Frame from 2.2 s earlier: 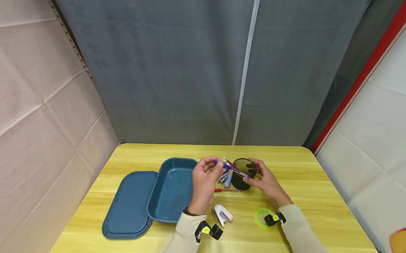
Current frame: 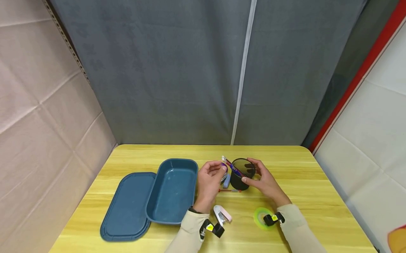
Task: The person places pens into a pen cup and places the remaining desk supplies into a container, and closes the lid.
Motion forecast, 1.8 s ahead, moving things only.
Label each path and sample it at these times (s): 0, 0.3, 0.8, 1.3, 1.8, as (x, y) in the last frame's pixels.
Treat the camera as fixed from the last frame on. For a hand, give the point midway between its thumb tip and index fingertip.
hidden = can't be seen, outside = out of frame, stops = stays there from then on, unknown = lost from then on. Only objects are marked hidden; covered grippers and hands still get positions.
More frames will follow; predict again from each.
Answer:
left hand: (223, 167) (223, 169) (222, 173) (219, 177) (217, 179)

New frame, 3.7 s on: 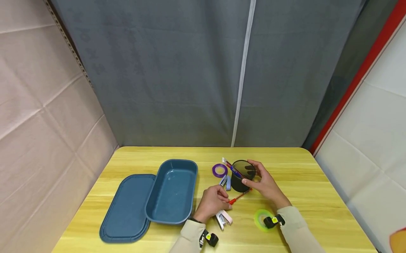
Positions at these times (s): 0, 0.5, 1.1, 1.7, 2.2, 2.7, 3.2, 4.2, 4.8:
red pen: (235, 200) (236, 199) (237, 197) (238, 195) (236, 194) (237, 189) (234, 183) (230, 169) (232, 168)
left hand: (230, 205) (228, 202) (229, 197) (231, 195) (230, 192) (230, 186) (228, 180) (223, 163) (225, 163)

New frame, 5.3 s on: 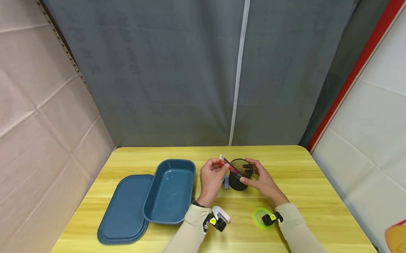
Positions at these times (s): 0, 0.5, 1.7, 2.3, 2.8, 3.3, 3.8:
left hand: (226, 165) (230, 167) (227, 169) (217, 172) (205, 176) (192, 178) (173, 182)
right hand: (244, 170) (243, 170) (243, 170) (246, 169) (249, 170) (248, 176) (244, 184)

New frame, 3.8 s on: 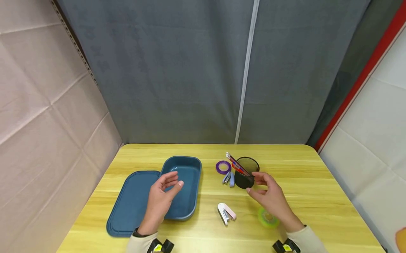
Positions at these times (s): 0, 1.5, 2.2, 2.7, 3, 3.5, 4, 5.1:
pink and white stapler: (226, 212) (226, 212) (226, 213) (226, 213) (226, 213) (227, 211) (226, 212) (221, 202)
left hand: (179, 178) (153, 187) (155, 191) stops
right hand: (250, 182) (223, 212) (223, 216) (221, 217) (220, 218) (223, 217) (224, 216) (218, 205)

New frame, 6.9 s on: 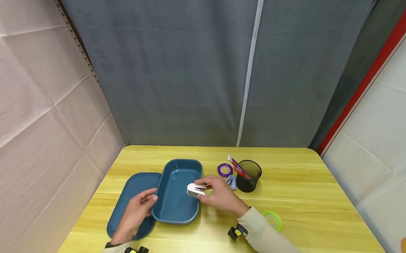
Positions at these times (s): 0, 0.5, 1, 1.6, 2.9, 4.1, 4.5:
pink and white stapler: (197, 190) (188, 188) (182, 188) (175, 190) (181, 198) (179, 212) (179, 212)
right hand: (195, 192) (187, 191) (179, 190) (171, 192) (173, 191) (179, 191) (186, 190)

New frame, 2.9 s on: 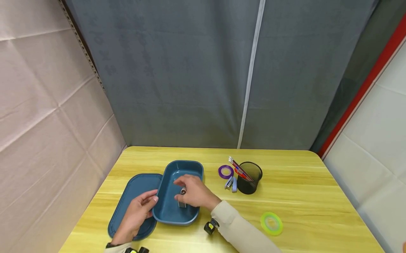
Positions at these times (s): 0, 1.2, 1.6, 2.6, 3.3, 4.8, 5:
pink and white stapler: (181, 199) (180, 212) stops
right hand: (173, 192) (179, 191) (187, 191) (205, 193) (225, 198) (266, 219) (266, 221)

